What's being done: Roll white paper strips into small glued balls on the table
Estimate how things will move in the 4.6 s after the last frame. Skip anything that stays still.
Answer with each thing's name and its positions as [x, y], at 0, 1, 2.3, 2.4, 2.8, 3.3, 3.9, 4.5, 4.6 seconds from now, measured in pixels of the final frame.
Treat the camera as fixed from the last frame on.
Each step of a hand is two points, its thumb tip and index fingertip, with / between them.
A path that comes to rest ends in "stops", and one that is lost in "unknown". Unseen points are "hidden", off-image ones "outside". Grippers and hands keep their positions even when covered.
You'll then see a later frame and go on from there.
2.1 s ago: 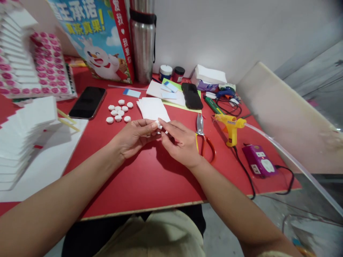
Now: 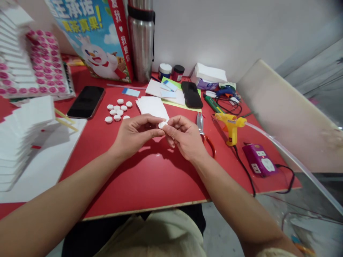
small white rolled paper ball: [162, 126] [162, 127] [161, 133] [161, 133] [160, 129] [160, 126] [159, 128] stops
yellow hot glue gun: [232, 124] [232, 124] [232, 124] [232, 124] [232, 124] [231, 123] [201, 136] [193, 138] [193, 138]
left hand: [167, 132]/[164, 123] [167, 128]/[166, 124] [167, 134]/[164, 133] [166, 134]/[164, 134] [164, 131]/[163, 130] [165, 126]/[164, 124] stops
right hand: [164, 125]/[169, 127] [165, 128]/[168, 127] [165, 130]/[165, 133] [164, 131]/[165, 133] [201, 131]/[203, 139] [225, 131]/[230, 134] [194, 143]/[193, 153] [184, 144]/[189, 158] [184, 144]/[188, 157]

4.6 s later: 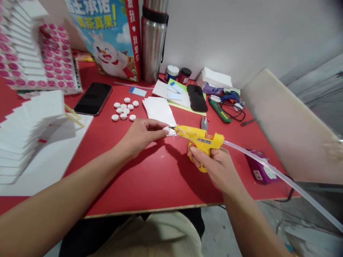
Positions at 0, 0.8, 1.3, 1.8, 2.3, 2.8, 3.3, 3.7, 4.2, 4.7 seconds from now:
yellow hot glue gun: [203, 141] [202, 141] [220, 136] [239, 132] stops
right hand: [192, 147]/[194, 160] [193, 146]/[196, 161] [208, 140]/[211, 156] [229, 134]/[234, 143] [230, 143]/[238, 140] [207, 153]/[203, 137] [179, 136]/[171, 129] [182, 138]/[169, 130] [186, 139]/[173, 135] [183, 137]/[174, 132]

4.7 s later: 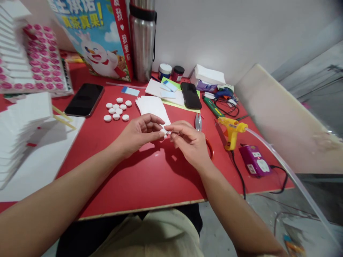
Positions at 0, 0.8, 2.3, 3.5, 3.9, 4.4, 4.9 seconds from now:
small white rolled paper ball: [164, 131] [160, 128] [168, 132] [162, 123] [162, 124] [163, 128] [164, 129]
scissors with yellow and red handles: [199, 128] [199, 128] [199, 128] [202, 141] [179, 145] stops
left hand: [167, 133]/[164, 124] [162, 125]/[162, 131] [170, 133]/[169, 130] [159, 127]/[161, 120] [160, 128]/[161, 120] [163, 129]/[162, 125] [164, 130]/[163, 127]
right hand: [175, 135]/[166, 130] [174, 128]/[174, 134] [168, 133]/[168, 131] [192, 160]/[201, 138] [173, 156]/[180, 140] stops

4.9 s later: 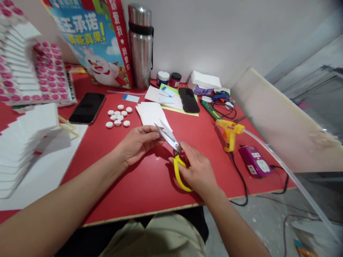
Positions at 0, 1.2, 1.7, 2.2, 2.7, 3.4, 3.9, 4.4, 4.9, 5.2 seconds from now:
small white rolled paper ball: [163, 133] [168, 140] [170, 142] [170, 141] [163, 130] [160, 130] [159, 127] stops
scissors with yellow and red handles: [177, 148] [182, 157] [182, 153] [182, 151] [188, 121] [190, 127] [186, 126] [174, 135] stops
left hand: [163, 134]/[163, 132] [168, 140]/[169, 137] [172, 142]/[171, 139] [170, 141]/[170, 138] [161, 132]/[164, 125] [160, 131]/[162, 125] [158, 129]/[158, 122] stops
right hand: [172, 159]/[178, 144] [178, 167]/[183, 152] [168, 166]/[181, 152] [171, 161]/[182, 152] [179, 129]/[188, 123] [183, 133]/[190, 125] [175, 139]/[182, 124] [164, 150]/[171, 133] stops

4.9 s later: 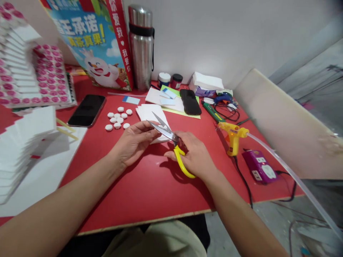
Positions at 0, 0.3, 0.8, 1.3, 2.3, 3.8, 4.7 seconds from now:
small white rolled paper ball: [160, 128] [159, 129] [159, 129] [159, 131] [163, 138] stops
scissors with yellow and red handles: [175, 139] [175, 140] [176, 139] [193, 130] stops
left hand: [160, 132]/[156, 126] [160, 132]/[156, 126] [159, 129]/[156, 125] [159, 132]/[159, 125] [168, 143]/[168, 135] [165, 138]/[169, 133] [166, 138]/[167, 133]
right hand: [166, 152]/[172, 136] [166, 152]/[172, 138] [167, 149]/[173, 141] [193, 137]/[196, 126] [191, 135]/[190, 129] [168, 132]/[170, 140] [165, 136]/[168, 137]

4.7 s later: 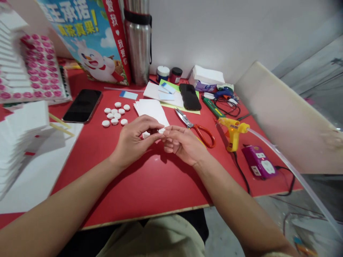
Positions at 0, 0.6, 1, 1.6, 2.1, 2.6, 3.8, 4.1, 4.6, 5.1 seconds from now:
small white rolled paper ball: [162, 131] [163, 133] [152, 122] [144, 119] [153, 121] [129, 103] hidden hidden hidden hidden
left hand: [164, 133]/[165, 129] [166, 135]/[166, 132] [153, 120]/[156, 116] [143, 108]/[148, 121] [151, 125]/[152, 117] [130, 105]/[127, 98] unknown
right hand: [163, 132]/[166, 133] [163, 135]/[168, 138] [173, 117]/[164, 129] [173, 117]/[168, 125] [176, 117]/[173, 123] [175, 120]/[172, 124] [174, 121]/[171, 126] [173, 123]/[170, 127] [167, 128]/[163, 130] [167, 128]/[164, 131]

